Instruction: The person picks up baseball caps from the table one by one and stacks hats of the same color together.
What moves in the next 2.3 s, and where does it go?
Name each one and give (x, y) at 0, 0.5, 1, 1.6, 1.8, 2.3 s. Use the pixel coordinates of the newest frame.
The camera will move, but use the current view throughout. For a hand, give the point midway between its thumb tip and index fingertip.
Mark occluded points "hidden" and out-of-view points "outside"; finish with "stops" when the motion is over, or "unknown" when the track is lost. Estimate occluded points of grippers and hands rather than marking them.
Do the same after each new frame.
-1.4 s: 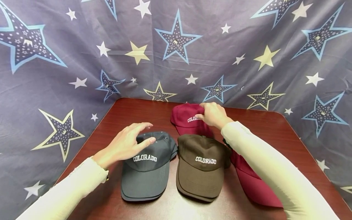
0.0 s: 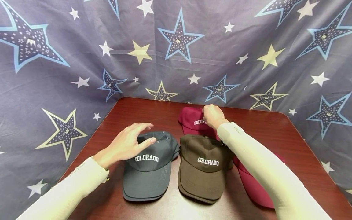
maroon Colorado baseball cap: (198, 122) (203, 111) (213, 108) (234, 122) (241, 128) (258, 143)
right hand: (201, 117) (208, 102) (218, 99) (240, 111) (247, 116) (263, 130)

